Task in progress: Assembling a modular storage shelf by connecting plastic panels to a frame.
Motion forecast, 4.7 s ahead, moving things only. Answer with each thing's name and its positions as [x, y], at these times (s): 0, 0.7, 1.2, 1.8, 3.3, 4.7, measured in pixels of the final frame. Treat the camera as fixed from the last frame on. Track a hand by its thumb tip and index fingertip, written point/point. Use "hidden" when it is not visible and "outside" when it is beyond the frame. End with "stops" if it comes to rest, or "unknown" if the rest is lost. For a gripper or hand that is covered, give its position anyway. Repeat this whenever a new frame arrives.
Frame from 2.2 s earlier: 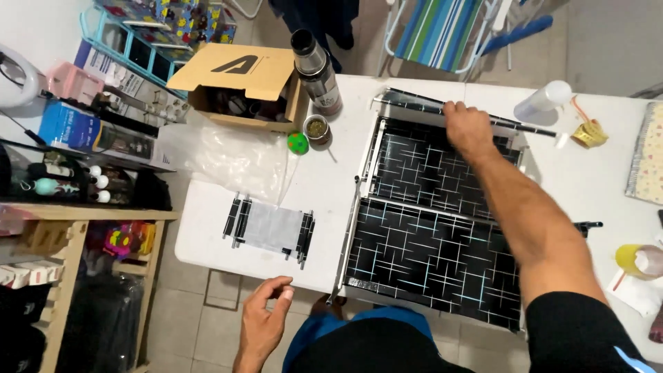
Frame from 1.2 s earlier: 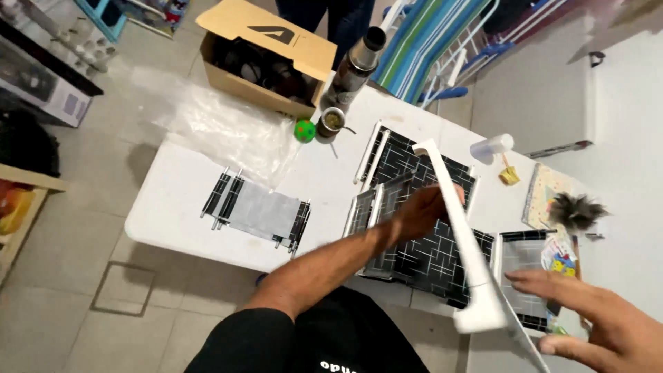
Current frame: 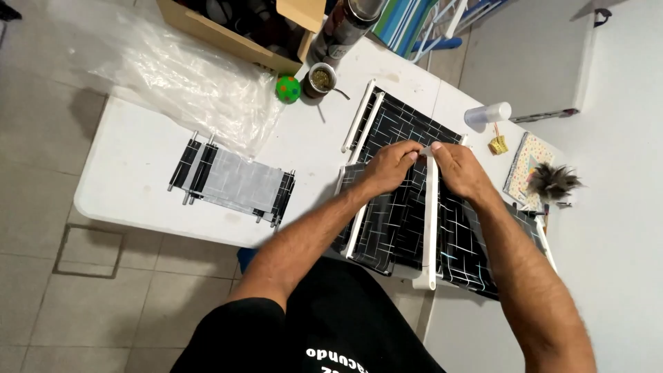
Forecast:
partly assembled black and white shelf: [396, 223] [396, 221] [391, 203] [393, 200] [394, 201] [387, 202]
left hand: [412, 155]/[425, 153] [417, 156]/[428, 154] [382, 284]/[398, 261] [391, 284]/[385, 271] [390, 281]/[385, 275] [391, 283]/[388, 270]
right hand: [437, 145]/[435, 170] [436, 151]/[433, 171] [417, 306]/[419, 314] [410, 275]/[401, 276] [408, 279]/[401, 266] [405, 273]/[401, 262]

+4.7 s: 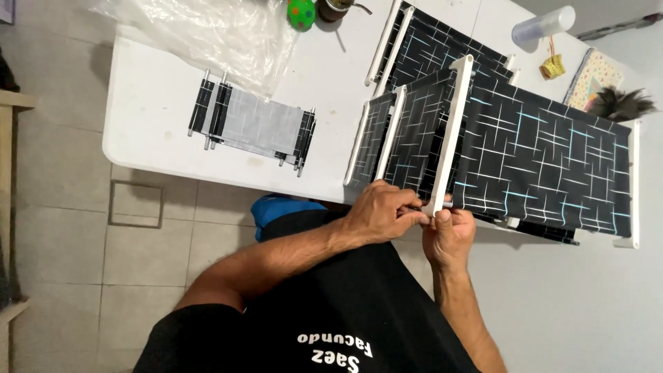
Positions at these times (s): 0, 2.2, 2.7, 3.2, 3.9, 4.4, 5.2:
partly assembled black and white shelf: [420, 140] [416, 146] [422, 133] [425, 131] [425, 132] [424, 132] [437, 116]
left hand: [426, 217]/[423, 204] [427, 216]/[416, 211] [433, 210]/[428, 207] [431, 213]/[428, 201] [434, 211]/[427, 206] [432, 211]/[430, 206] [454, 181]/[439, 171]

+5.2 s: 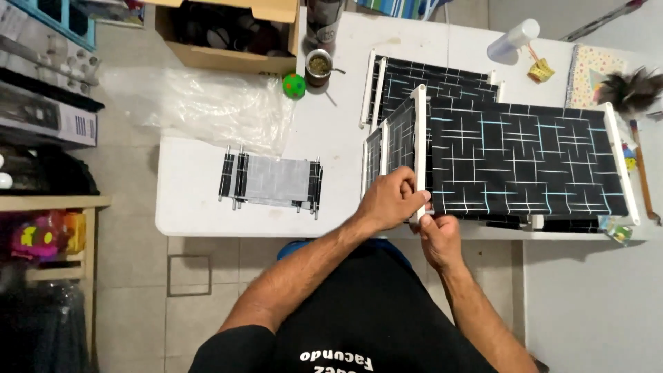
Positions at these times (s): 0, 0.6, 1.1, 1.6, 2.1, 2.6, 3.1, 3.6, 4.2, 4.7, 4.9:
black patterned panel with white end brackets: [523, 161] [531, 168] [602, 169] [577, 168] outside [651, 231] [522, 196] [498, 208] [452, 195] [503, 171] [507, 160]
partly assembled black and white shelf: [402, 145] [494, 200] [615, 207] [638, 197] outside outside [659, 188] [623, 216] [595, 202] outside outside
left hand: [425, 196]/[413, 190] [440, 135]/[426, 79] [593, 128]/[603, 92] outside/[644, 119] outside [659, 128]/[628, 118] [527, 104]/[538, 94] [481, 166]/[471, 137] [502, 263]/[476, 213] [523, 250]/[494, 234] [520, 243]/[505, 218]
right hand: [422, 216]/[421, 227] [507, 267]/[503, 261] [617, 185]/[609, 185] [601, 128]/[582, 134] outside outside/[651, 137] [577, 103]/[562, 118] [569, 225]/[557, 205] [636, 233]/[630, 233] [572, 256]/[570, 249] [575, 251]/[577, 240]

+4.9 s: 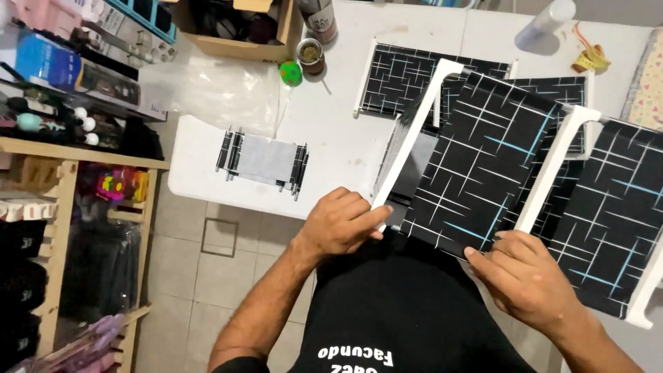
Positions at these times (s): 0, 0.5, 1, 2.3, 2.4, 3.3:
black patterned panel with white end brackets: [402, 150] [430, 136] [431, 135] [438, 131] [437, 128] [431, 135]
partly assembled black and white shelf: [539, 192] [571, 192] [574, 187] [572, 188] [571, 182] [569, 182]
left hand: [383, 237]/[386, 212] [404, 223]/[405, 202] [410, 221]/[416, 213] [411, 221]/[412, 206] [409, 221]/[409, 206] [409, 228]/[415, 203]
right hand: [476, 264]/[466, 250] [476, 269]/[470, 248] [481, 268]/[473, 247] [418, 228]/[426, 201] [420, 228]/[425, 205] [437, 228]/[438, 210]

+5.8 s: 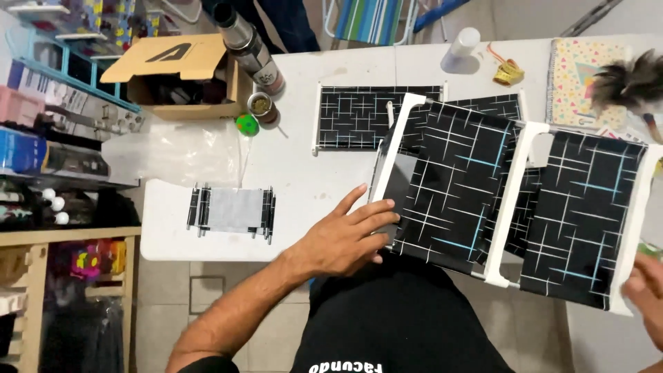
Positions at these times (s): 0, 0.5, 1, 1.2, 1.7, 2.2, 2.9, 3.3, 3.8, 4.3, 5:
black patterned panel with white end brackets: [385, 171] [351, 157] [319, 157] [316, 142] [331, 154] [348, 185] [375, 175] [381, 173] [381, 177] stops
partly assembled black and white shelf: [513, 202] [490, 177] [446, 144] [451, 133] [468, 134] [487, 141] [507, 112] [506, 107] [509, 107] [511, 113] [509, 116]
left hand: [381, 258]/[383, 239] [373, 275]/[368, 237] [373, 241]/[351, 206] [363, 212]/[339, 173] [395, 205]/[371, 161] [393, 189]/[388, 158] [401, 157]/[387, 149] [400, 154]/[385, 148] [401, 153]/[380, 148] [396, 158]/[385, 146] [393, 158]/[375, 149]
right hand: [627, 277]/[624, 251] [642, 242]/[625, 200] [596, 131]/[586, 112] [586, 151]/[580, 95] [410, 188]/[415, 159] [411, 155]/[402, 157] [425, 129]/[410, 132] [426, 124]/[410, 128] [431, 122]/[409, 128] [422, 125]/[413, 127] [421, 125]/[404, 129]

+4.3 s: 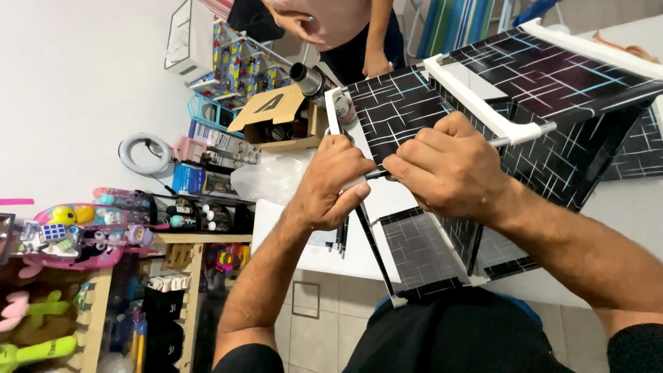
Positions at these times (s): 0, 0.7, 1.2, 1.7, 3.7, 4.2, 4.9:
black patterned panel with white end brackets: [359, 207] [360, 207] [354, 205] [355, 211] [315, 252] [329, 256] [329, 222]
partly assembled black and white shelf: [487, 140] [488, 143] [478, 142] [477, 146] [390, 233] [403, 227] [438, 237]
left hand: [365, 189]/[376, 176] [364, 189]/[367, 179] [382, 187]/[366, 185] [380, 193]/[358, 192] [312, 281]/[307, 227] [323, 283]/[323, 229] [292, 214]/[314, 207]
right hand: [388, 160]/[390, 160] [389, 159]/[385, 162] [391, 170]/[378, 174] [394, 177]/[383, 183] unknown

